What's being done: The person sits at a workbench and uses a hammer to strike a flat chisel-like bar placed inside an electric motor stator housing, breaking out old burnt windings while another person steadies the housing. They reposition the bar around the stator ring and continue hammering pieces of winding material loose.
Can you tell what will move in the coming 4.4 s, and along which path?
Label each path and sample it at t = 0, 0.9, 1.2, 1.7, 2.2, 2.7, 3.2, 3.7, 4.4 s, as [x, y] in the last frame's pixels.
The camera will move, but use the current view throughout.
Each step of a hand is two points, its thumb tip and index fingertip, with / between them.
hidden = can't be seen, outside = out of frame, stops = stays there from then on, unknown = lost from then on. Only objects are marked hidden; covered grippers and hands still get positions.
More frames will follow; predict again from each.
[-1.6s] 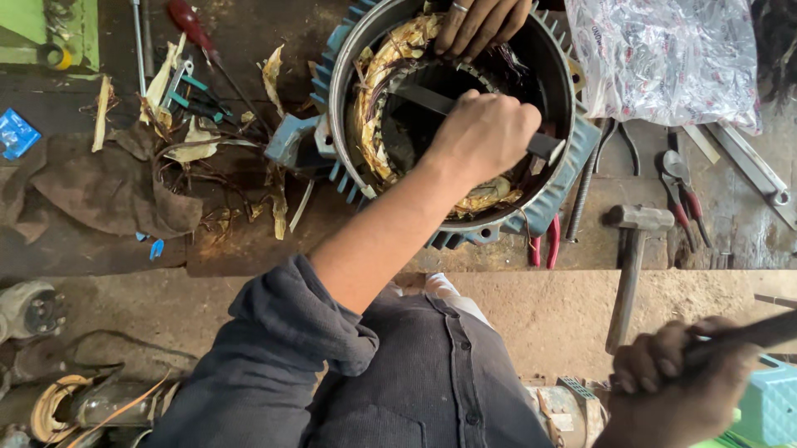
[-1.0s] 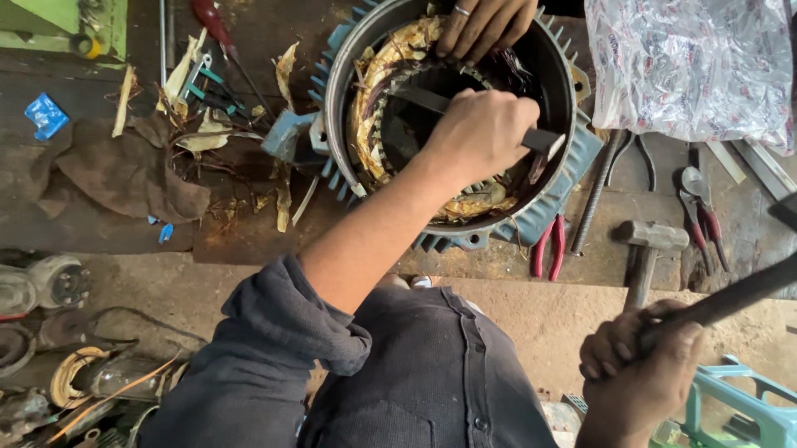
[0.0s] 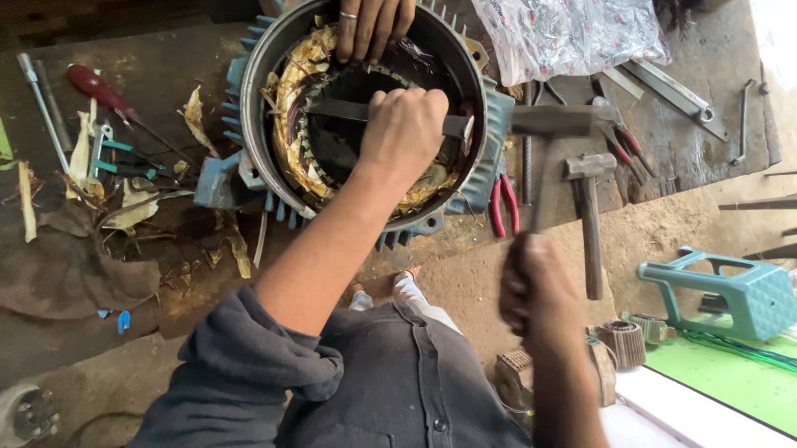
dark-headed sledge hammer: [544, 187] [500, 198] [750, 300] [738, 261] [691, 208] [707, 220] [577, 179] [575, 227] [594, 176]
flat steel chisel bar: [389, 117] [391, 118] [393, 118] [391, 117] [390, 116] [391, 118] [386, 120] [392, 90] [430, 89]
left hand: [432, 102]/[433, 119] [434, 105]/[434, 122] [433, 106]/[435, 123] [431, 109]/[433, 124] [431, 106]/[433, 122] [430, 110]/[433, 124] [421, 119]/[424, 128] [431, 79]/[433, 87] [502, 116]/[491, 98]
right hand: [542, 259]/[529, 274] [511, 242]/[495, 261] [727, 284]/[686, 287] [697, 288]/[663, 291] [651, 278]/[620, 277] [680, 277]/[647, 286] [568, 249]/[539, 258] [574, 265]/[549, 275] [602, 218]/[567, 231]

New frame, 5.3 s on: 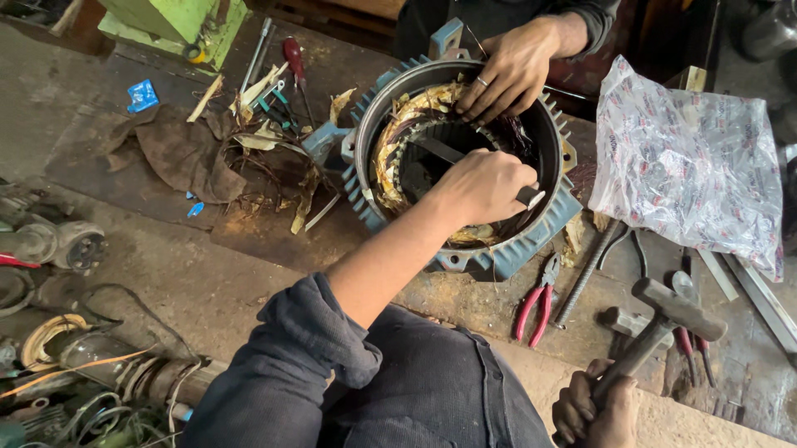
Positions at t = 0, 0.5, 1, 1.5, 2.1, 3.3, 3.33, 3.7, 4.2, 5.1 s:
dark-headed sledge hammer: [645, 345] [625, 336] [622, 341] [615, 322] [557, 270] [556, 277] [569, 285] [626, 395] outside [783, 405]
left hand: [522, 203]/[525, 188] [529, 197]/[531, 180] [517, 203]/[512, 192] [512, 177]/[509, 184] [509, 181]/[506, 188] [516, 176]/[511, 190] [515, 175]/[510, 188] [513, 181]/[508, 193] stops
right hand: [639, 379]/[593, 371] [621, 369]/[577, 361] [613, 375]/[574, 366] [598, 361]/[580, 351] [541, 318]/[528, 322] [542, 337]/[526, 342] [546, 345]/[528, 350] [599, 347]/[578, 352] [720, 427]/[679, 415] outside

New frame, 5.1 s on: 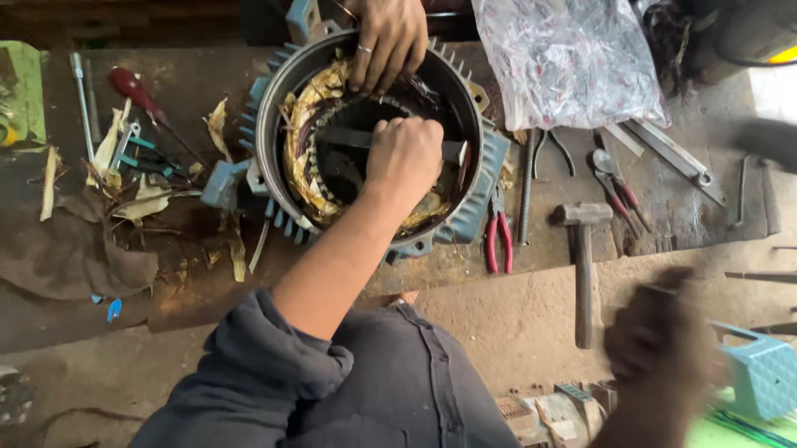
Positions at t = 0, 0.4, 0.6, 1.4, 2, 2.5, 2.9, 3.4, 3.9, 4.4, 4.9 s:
dark-headed sledge hammer: [716, 236] [510, 206] [762, 282] [491, 217] [477, 216] [518, 211] [602, 233] [543, 200] [513, 229] [576, 266] [555, 249]
flat steel chisel bar: [392, 143] [388, 146] [391, 143] [391, 142] [381, 146] [387, 144] [390, 144] [386, 142] [392, 151] [384, 149] [413, 61]
left hand: [429, 138]/[429, 149] [423, 145]/[424, 153] [425, 140]/[426, 149] [425, 139]/[428, 150] [420, 149]/[425, 156] [423, 140]/[425, 149] [426, 141]/[428, 150] [418, 139]/[423, 145] [424, 159]/[424, 163] [416, 163]/[420, 160] [470, 54]/[435, 66]
right hand: [681, 305]/[661, 320] [512, 269]/[505, 286] [709, 310]/[676, 302] [518, 249]/[512, 279] [492, 274]/[483, 287] [495, 249]/[486, 251] [556, 297]/[536, 289] [539, 273]/[522, 269] [498, 280]/[487, 280] [559, 300]/[544, 298] [551, 288]/[539, 291]

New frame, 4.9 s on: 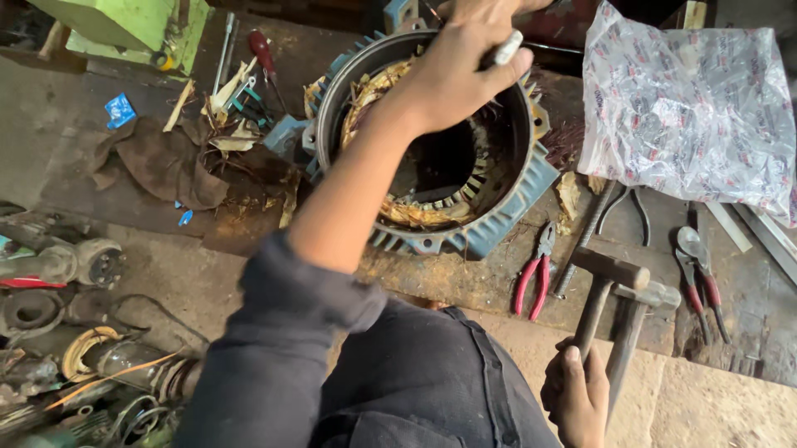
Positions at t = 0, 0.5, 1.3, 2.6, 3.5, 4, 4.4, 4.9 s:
dark-headed sledge hammer: [593, 314] [560, 296] [572, 294] [672, 311] [786, 316] [791, 342] [621, 232] [590, 223]
flat steel chisel bar: [479, 68] [354, 285] [451, 145] [455, 146] [452, 142] [452, 141] [442, 141] [444, 140]
left hand: [538, 73]/[501, 78] [420, 273]/[378, 281] [500, 171]/[505, 146] [480, 143]/[482, 156] [476, 136]/[478, 150] stops
right hand: [573, 353]/[560, 352] [550, 332]/[540, 337] [565, 330]/[552, 334] [616, 281]/[590, 293] [782, 319]/[718, 319] [775, 330]/[738, 323] [602, 302]/[591, 307] [585, 298]/[567, 300]

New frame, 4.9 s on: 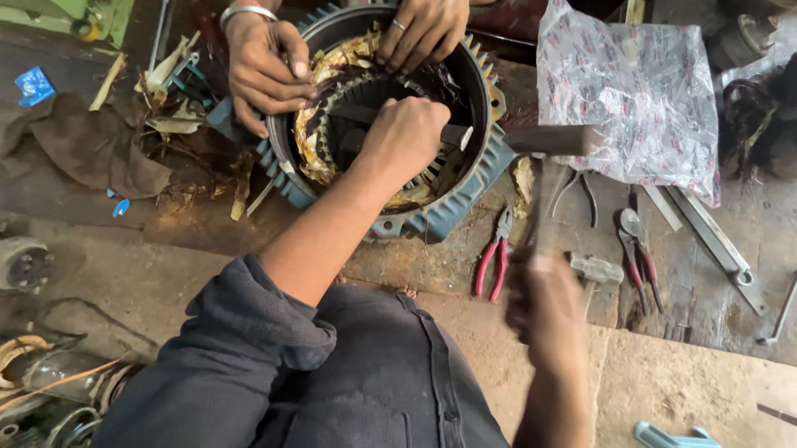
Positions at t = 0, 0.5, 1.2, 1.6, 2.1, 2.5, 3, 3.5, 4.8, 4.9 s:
dark-headed sledge hammer: [544, 205] [534, 204] [655, 252] [494, 201] [610, 227] [560, 190] [742, 375] [760, 358] [482, 214] [530, 217]
right hand: [540, 278]/[524, 281] [527, 274]/[503, 281] [620, 325]/[588, 313] [495, 257]/[472, 269] [559, 261]/[518, 273] [507, 235]/[481, 248] [663, 316]/[624, 314] [709, 364]/[668, 333] [478, 277]/[466, 293] [523, 296]/[505, 307]

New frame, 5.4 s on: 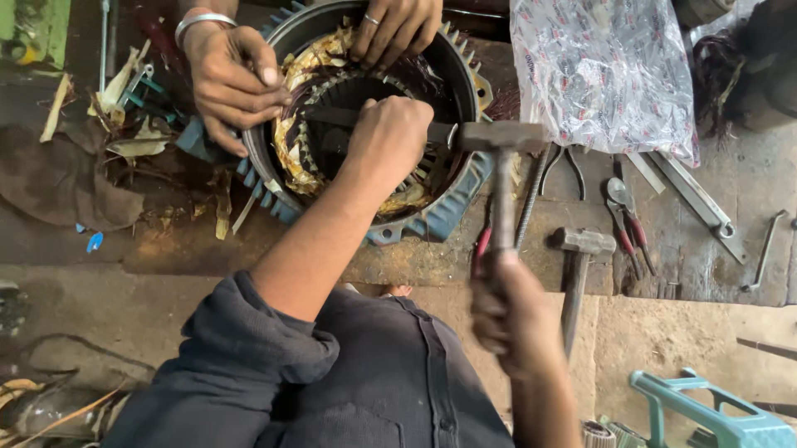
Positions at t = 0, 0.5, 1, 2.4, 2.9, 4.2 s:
dark-headed sledge hammer: [503, 199] [475, 203] [472, 200] [540, 278] [502, 215] [511, 232]
left hand: [416, 120]/[418, 131] [414, 124]/[417, 136] [415, 121]/[417, 131] [421, 124]/[424, 120] [406, 225]/[391, 197] [326, 195]/[259, 170]
right hand: [507, 267]/[491, 282] [487, 262]/[476, 282] [494, 257]/[480, 280] [538, 304]/[528, 310] [519, 251]/[529, 241] outside/[414, 14]

